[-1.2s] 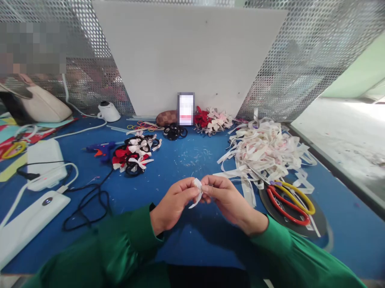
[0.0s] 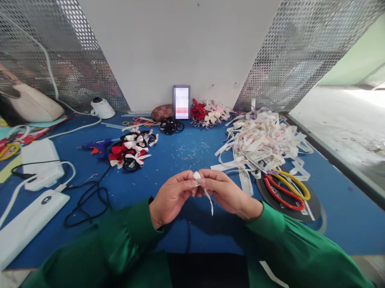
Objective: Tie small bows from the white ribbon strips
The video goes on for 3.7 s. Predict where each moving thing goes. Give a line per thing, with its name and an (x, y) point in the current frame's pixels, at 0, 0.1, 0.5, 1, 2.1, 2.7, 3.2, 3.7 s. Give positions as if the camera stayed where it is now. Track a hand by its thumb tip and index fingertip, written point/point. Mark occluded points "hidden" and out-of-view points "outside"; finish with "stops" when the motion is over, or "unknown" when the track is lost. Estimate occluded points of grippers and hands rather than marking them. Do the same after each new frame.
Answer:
left hand: (199, 181)/(195, 189) (197, 178)/(195, 187) (196, 174)/(193, 180) (193, 173)/(189, 182) (192, 168)/(190, 178) (201, 179)/(196, 190) (204, 181)/(196, 192) (197, 172)/(193, 184)
right hand: (197, 179)/(200, 188) (197, 178)/(200, 188) (192, 180)/(201, 187) (195, 182)/(201, 189) (201, 169)/(203, 174) (203, 174)/(205, 179) (203, 171)/(204, 178) (198, 174)/(201, 174)

